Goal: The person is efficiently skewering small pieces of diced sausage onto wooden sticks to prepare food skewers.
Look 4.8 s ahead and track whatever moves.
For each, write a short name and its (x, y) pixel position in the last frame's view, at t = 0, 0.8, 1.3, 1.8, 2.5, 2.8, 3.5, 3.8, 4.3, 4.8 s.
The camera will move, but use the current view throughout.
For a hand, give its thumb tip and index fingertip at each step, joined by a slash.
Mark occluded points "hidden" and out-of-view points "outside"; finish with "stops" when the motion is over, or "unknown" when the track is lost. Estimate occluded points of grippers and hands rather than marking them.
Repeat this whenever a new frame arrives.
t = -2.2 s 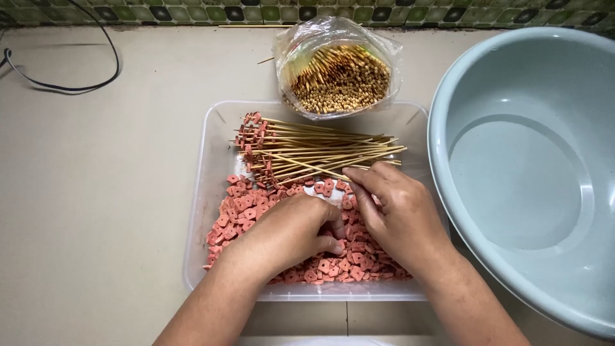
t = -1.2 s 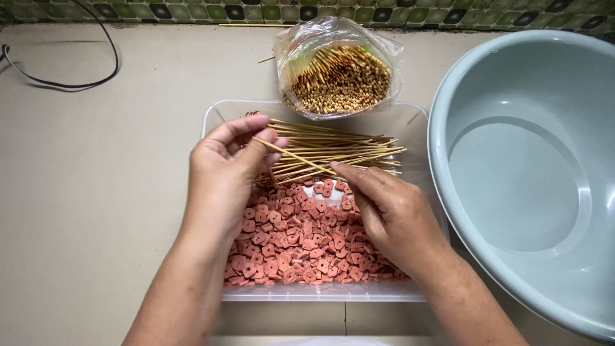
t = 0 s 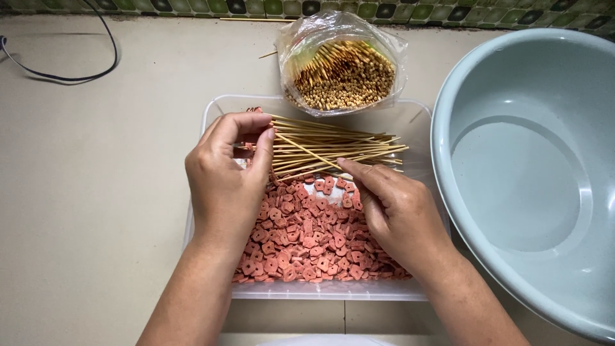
wooden skewer: (327, 162) (327, 163) (325, 170) (330, 133) hidden hidden hidden hidden hidden hidden
wooden skewer: hidden hidden hidden hidden hidden hidden hidden hidden (332, 134) (304, 138)
pink sausage slice: (271, 125) (282, 136) hidden hidden hidden hidden hidden hidden hidden hidden
left hand: (267, 132)/(270, 122) (281, 141)/(283, 128) (304, 168)/(307, 158) (290, 130)/(292, 129) (317, 127)/(293, 120) (313, 100)/(303, 77) (325, 71)/(320, 85) (385, 107)/(374, 113) (362, 181)/(338, 188) (271, 200)/(290, 123)
right hand: (368, 191)/(341, 160) (365, 190)/(340, 161) (362, 195)/(337, 165) (365, 177)/(356, 138) (364, 179)/(351, 153) (366, 180)/(348, 155) (365, 184)/(348, 161) (366, 183)/(347, 161) (382, 174)/(360, 153) (377, 176)/(357, 153)

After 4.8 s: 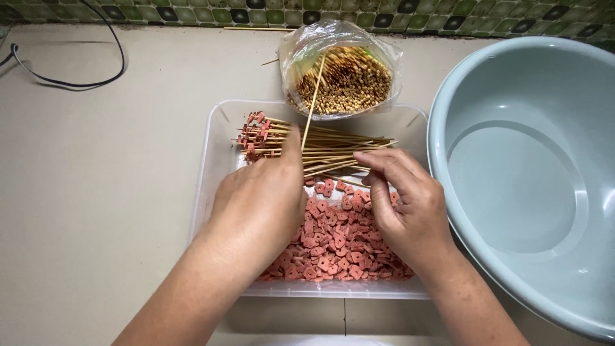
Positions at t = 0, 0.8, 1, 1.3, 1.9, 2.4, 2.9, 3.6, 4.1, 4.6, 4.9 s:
wooden skewer: (305, 139) (307, 196) (308, 195) (329, 175) (329, 176) (326, 175) stops
left hand: (272, 199)/(291, 125) (283, 209)/(290, 209) (281, 202)/(292, 202) (345, 184)/(338, 170) (343, 235)/(335, 214) (344, 243)/(337, 228) (327, 247)/(339, 223) (327, 239)/(335, 226) (335, 243)/(336, 232) (333, 241)/(333, 234) (334, 235)/(333, 232)
right hand: (375, 176)/(356, 154) (352, 193)/(339, 173) (343, 209)/(324, 191) (363, 199)/(337, 175) (358, 196)/(338, 172) (355, 193)/(337, 172) (350, 194)/(335, 171) stops

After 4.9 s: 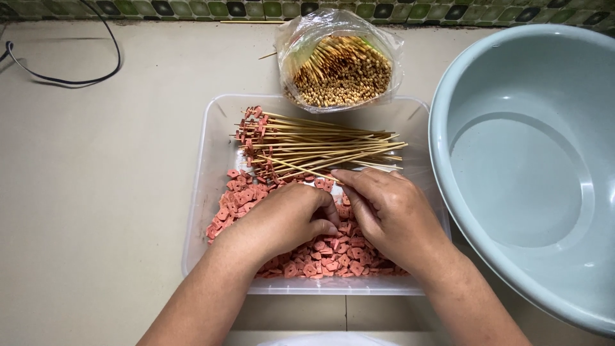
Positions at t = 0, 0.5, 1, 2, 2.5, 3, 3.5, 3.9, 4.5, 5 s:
wooden skewer: (324, 176) (323, 176) (320, 178) (329, 185) (333, 182) (331, 174) (333, 172) (333, 176) (332, 175) (332, 153)
left hand: (336, 234)/(335, 230) (336, 223)/(332, 224) (332, 210)/(329, 209) (329, 198)/(329, 189) (332, 196)/(330, 189) (334, 206)/(332, 197) (332, 215)/(330, 205) (327, 218)/(324, 206) (331, 208)/(324, 208) (318, 146)/(316, 143)
right hand: (349, 193)/(334, 170) (349, 194)/(333, 171) (349, 195)/(331, 171) (352, 201)/(337, 192) (354, 196)/(338, 188) (352, 189)/(339, 179) (353, 186)/(338, 176) (353, 187)/(336, 174) (354, 187)/(339, 171) (376, 194)/(342, 149)

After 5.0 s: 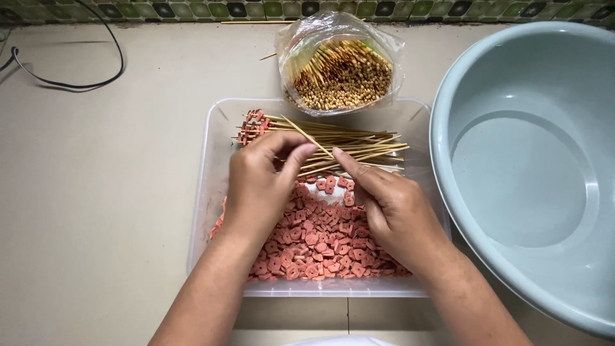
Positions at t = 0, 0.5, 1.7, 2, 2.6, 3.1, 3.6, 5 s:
wooden skewer: (329, 154) (324, 155) (330, 155) (330, 157) (330, 156) (329, 159) (330, 169) hidden
pink sausage slice: hidden (277, 119) (292, 126) (293, 128) (293, 126) (291, 131) hidden hidden
left hand: (314, 147)/(312, 144) (279, 125)/(279, 119) (292, 135)/(294, 114) (294, 136)/(298, 116) (299, 138)/(295, 113) (303, 147)/(289, 113) (320, 167)/(320, 156) (324, 95)/(307, 69)
right hand: (372, 194)/(337, 150) (365, 192)/(332, 150) (363, 187)/(336, 150) (362, 187)/(335, 150) (364, 188)/(338, 150) (360, 189)/(334, 152) (356, 191)/(334, 163) (357, 189)/(337, 160)

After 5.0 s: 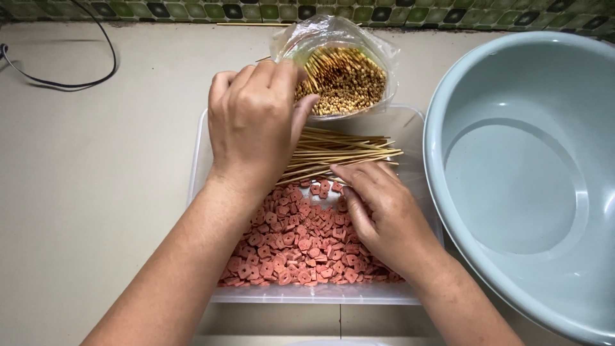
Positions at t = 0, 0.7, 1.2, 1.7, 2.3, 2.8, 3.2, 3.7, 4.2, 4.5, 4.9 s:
wooden skewer: hidden hidden (330, 98) (346, 134) (309, 144) (328, 193) (321, 204) (300, 173) (317, 178) stops
left hand: (318, 99)/(301, 74) (274, 66)/(290, 74) (346, 122)/(361, 133) (392, 187)/(380, 176) (314, 170)/(306, 153) (327, 238)/(331, 199) (297, 210)/(311, 208) (342, 215)/(342, 201) (355, 268)/(355, 220) (344, 256)/(350, 239) (341, 247)/(344, 234)
right hand: (350, 194)/(330, 165) (351, 194)/(330, 166) (359, 198)/(333, 174) (355, 204)/(346, 185) (358, 183)/(337, 153) (365, 175)/(356, 138) (345, 190)/(337, 175) (355, 200)/(331, 174) (346, 194)/(330, 176) stops

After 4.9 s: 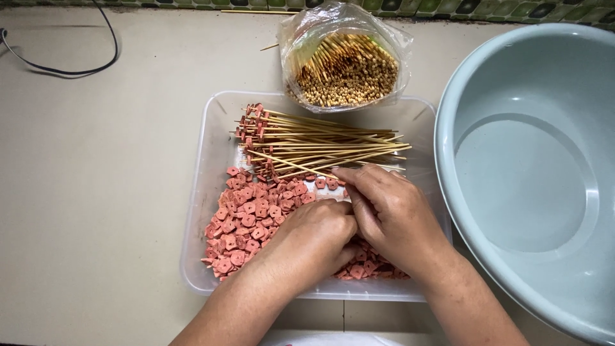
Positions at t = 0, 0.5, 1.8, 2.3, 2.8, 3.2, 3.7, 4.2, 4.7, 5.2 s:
wooden skewer: (322, 173) (322, 178) (336, 158) (329, 166) (331, 173) (325, 173) (333, 166) (341, 163) (320, 159) (319, 162)
left hand: (345, 244)/(349, 231) (350, 232)/(339, 231) (351, 232)/(346, 216) (348, 233)/(345, 218) (333, 229)/(343, 226) (334, 220)/(334, 222) (316, 177)/(324, 167) (309, 173)/(311, 152) (271, 135)/(266, 122) (266, 128)/(260, 116)
right hand: (352, 191)/(335, 172) (349, 192)/(333, 173) (362, 178)/(347, 158) (358, 186)/(339, 164) (356, 192)/(340, 169) (356, 193)/(338, 171) (361, 191)/(342, 165) (361, 188)/(346, 149) (355, 197)/(328, 157) (354, 198)/(326, 160)

